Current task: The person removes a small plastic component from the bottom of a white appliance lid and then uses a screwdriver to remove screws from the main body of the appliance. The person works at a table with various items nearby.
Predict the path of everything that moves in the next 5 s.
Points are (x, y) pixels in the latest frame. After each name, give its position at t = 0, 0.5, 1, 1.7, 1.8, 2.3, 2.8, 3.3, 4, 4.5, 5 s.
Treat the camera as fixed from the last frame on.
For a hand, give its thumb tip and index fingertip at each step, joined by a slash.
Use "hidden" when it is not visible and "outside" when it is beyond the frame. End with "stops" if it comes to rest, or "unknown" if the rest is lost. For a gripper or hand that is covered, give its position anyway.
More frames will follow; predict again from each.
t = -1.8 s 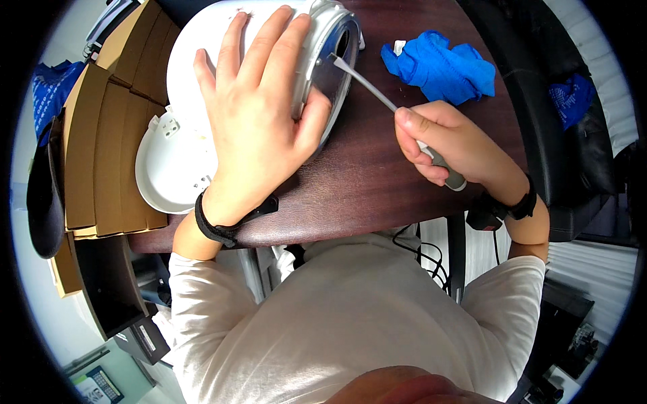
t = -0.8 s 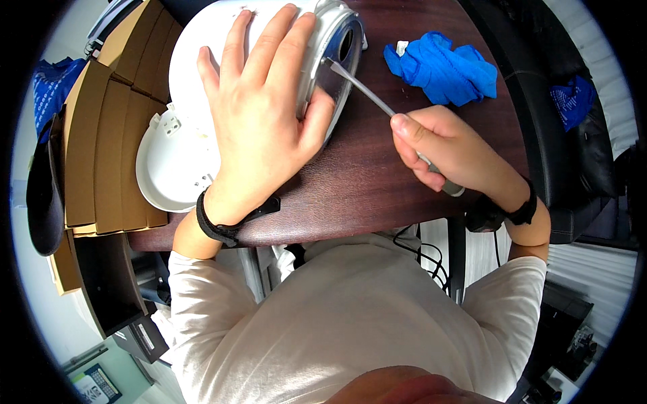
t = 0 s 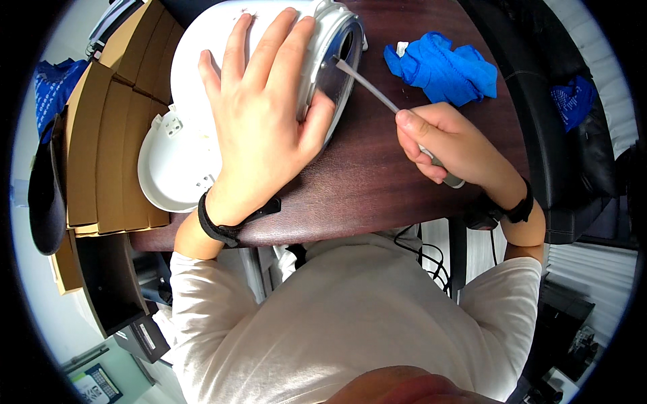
flathead screwdriver with gray and white handle: (402, 116) (410, 90) (411, 115) (398, 121) (398, 121) (413, 85) (408, 112) (396, 118) (395, 117) (429, 79) (392, 120)
right hand: (395, 113)/(421, 158) (398, 106)/(425, 115) (406, 110)/(428, 157) (390, 118)/(416, 162) (391, 117)/(417, 162) (401, 100)/(426, 106) (400, 111)/(422, 152) (389, 118)/(419, 158) (387, 117)/(415, 157) (417, 93)/(434, 102) (385, 118)/(411, 163)

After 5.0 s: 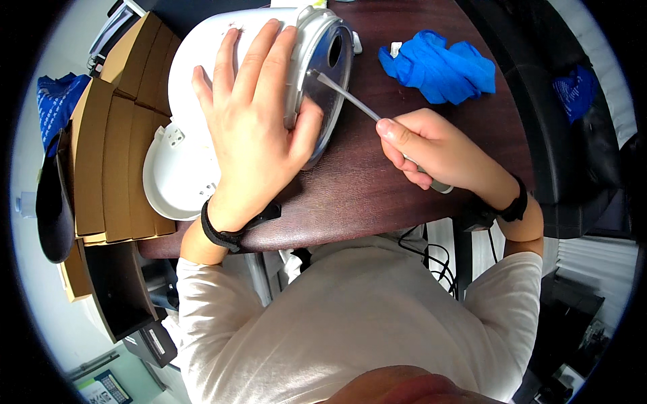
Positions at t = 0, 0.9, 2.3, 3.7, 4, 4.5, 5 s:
flathead screwdriver with gray and white handle: (384, 124) (391, 129) (387, 123) (335, 71) (346, 73) (344, 71) (347, 75)
left hand: (295, 100)/(294, 31) (295, 100)/(294, 32) (296, 102)/(294, 31) (309, 106)/(301, 36) (309, 106)/(300, 41) (307, 104)/(302, 35) (292, 91)/(292, 38)
right hand: (377, 123)/(405, 166) (384, 129)/(416, 173) (378, 125)/(410, 166) (316, 85)/(327, 85) (320, 82)/(331, 82) (317, 86)/(328, 89) (315, 88)/(327, 82)

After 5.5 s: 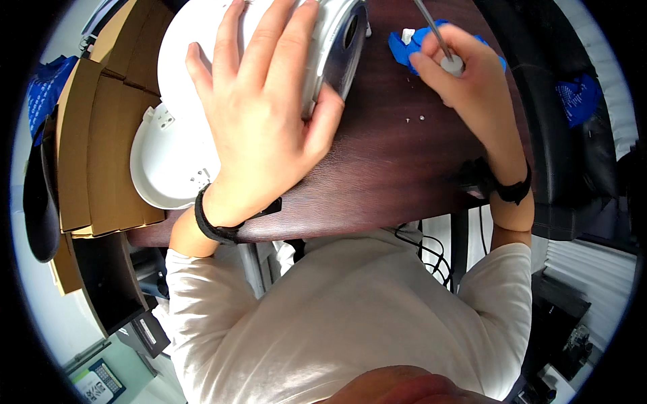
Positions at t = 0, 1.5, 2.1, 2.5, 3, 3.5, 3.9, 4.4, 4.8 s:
flathead screwdriver with gray and white handle: (447, 54) (432, 106) (459, 109) (475, 114) (452, 65) (431, 5) (421, 6) (456, 6) (463, 7)
white appliance body with metal end plate: (261, 58) (269, 58) (262, 56) (259, 65) (273, 32) (274, 67) (273, 76) (282, 69) (296, 38)
left hand: (291, 66)/(302, 7) (286, 64)/(303, 5) (285, 61)/(301, 5) (318, 78)/(325, 2) (332, 17)/outside (297, 124)/(265, 49) (292, 128)/(249, 63) (311, 114)/(308, 42) (321, 80)/(294, 39)
right hand: (408, 61)/(423, 57) (421, 108)/(427, 95) (454, 110)/(456, 105) (465, 115)/(468, 116) (444, 57)/(437, 70) outside/(406, 6) outside/(396, 14) outside/(434, 23) (457, 1)/(443, 32)

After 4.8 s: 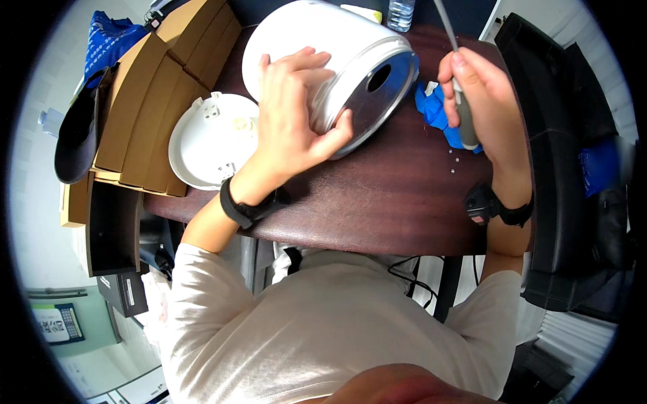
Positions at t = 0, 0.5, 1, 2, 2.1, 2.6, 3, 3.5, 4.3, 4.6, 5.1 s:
flathead screwdriver with gray and white handle: (457, 61) (419, 115) (406, 160) (439, 140) (425, 154) (416, 158) (436, 128) (423, 151) (416, 154) (439, 123) (420, 148)
white appliance body with metal end plate: (328, 74) (312, 76) (309, 68) (304, 71) (306, 71) (305, 71) (304, 71) (305, 73) (310, 70) stops
left hand: (341, 111)/(325, 75) (333, 116)/(363, 50) (346, 111)/(362, 49) (347, 111)/(368, 51) (350, 111)/(369, 50) (349, 111)/(368, 49) (349, 111)/(367, 48) (351, 111)/(368, 50) (337, 92)/(361, 49) (353, 112)/(371, 48) (337, 95)/(360, 52)
right hand: (452, 56)/(440, 82) (417, 106)/(412, 147) (402, 160)/(402, 188) (430, 144)/(433, 163) (420, 153)/(419, 184) (410, 156)/(412, 189) (425, 137)/(438, 140) (417, 151)/(418, 179) (409, 158)/(415, 186) (429, 129)/(439, 128) (412, 150)/(414, 177)

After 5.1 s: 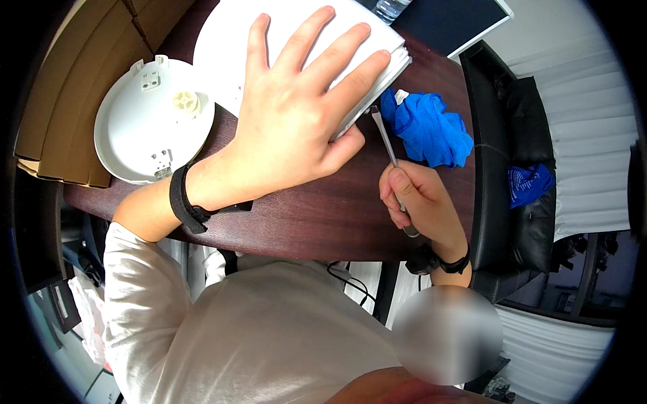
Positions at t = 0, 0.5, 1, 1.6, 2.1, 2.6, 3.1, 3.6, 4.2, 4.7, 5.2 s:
flathead screwdriver with gray and white handle: (396, 170) (393, 172) (398, 168) (409, 170) (396, 169) (430, 153) (393, 120) (390, 120) (393, 120) (387, 126) (394, 119)
left hand: (317, 91)/(369, 53) (316, 89)/(368, 52) (314, 88)/(370, 51) (315, 87)/(369, 51) (311, 85)/(365, 50) (314, 88)/(368, 51) (341, 115)/(378, 58) (339, 116)/(378, 56) (343, 116)/(379, 56) stops
right hand: (389, 171)/(385, 198) (385, 173)/(382, 202) (384, 174)/(391, 185) (402, 172)/(391, 193) (383, 173)/(384, 185) (408, 161)/(406, 165) (362, 108)/(369, 114) (359, 113)/(369, 109) (363, 111)/(364, 119) (359, 117)/(369, 113) (363, 111)/(366, 122)

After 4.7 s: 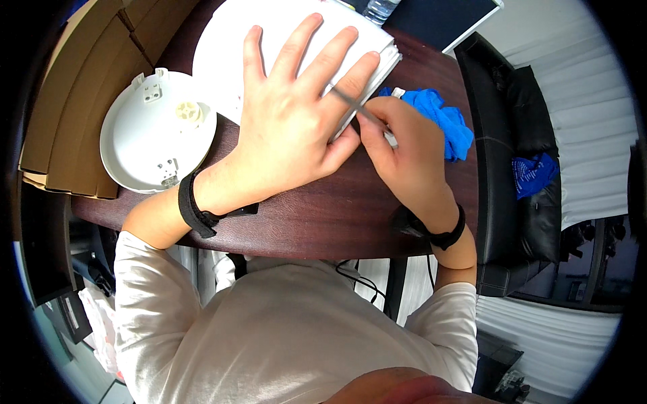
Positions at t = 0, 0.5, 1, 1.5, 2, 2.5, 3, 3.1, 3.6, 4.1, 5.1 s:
flathead screwdriver with gray and white handle: (383, 127) (389, 120) (391, 117) (398, 123) (387, 125) (384, 125) (388, 121) (393, 122) (443, 167) (439, 182) (424, 198)
white appliance body with metal end plate: (294, 60) (293, 59) (292, 60) (292, 60) (292, 60) (291, 60) (292, 60) (292, 60) (298, 70) (314, 77) (317, 89)
small metal screw: hidden hidden hidden (362, 114) hidden hidden hidden (361, 115) (404, 159) (422, 181) hidden
left hand: (339, 120)/(371, 59) (343, 118)/(371, 60) (341, 117)/(372, 58) (340, 122)/(372, 59) (342, 121)/(373, 58) (342, 120)/(373, 59) (339, 120)/(370, 59) (337, 120)/(371, 59) (331, 124)/(370, 62) (310, 122)/(344, 61) (321, 105)/(334, 30)
right hand: (356, 119)/(366, 115) (360, 114)/(363, 124) (360, 113)/(361, 125) (365, 116)/(369, 116) (360, 111)/(369, 114) (359, 117)/(369, 116) (361, 116)/(366, 118) (364, 116)/(369, 119) (428, 165)/(430, 173) (431, 178)/(430, 187) (416, 196)/(411, 209)

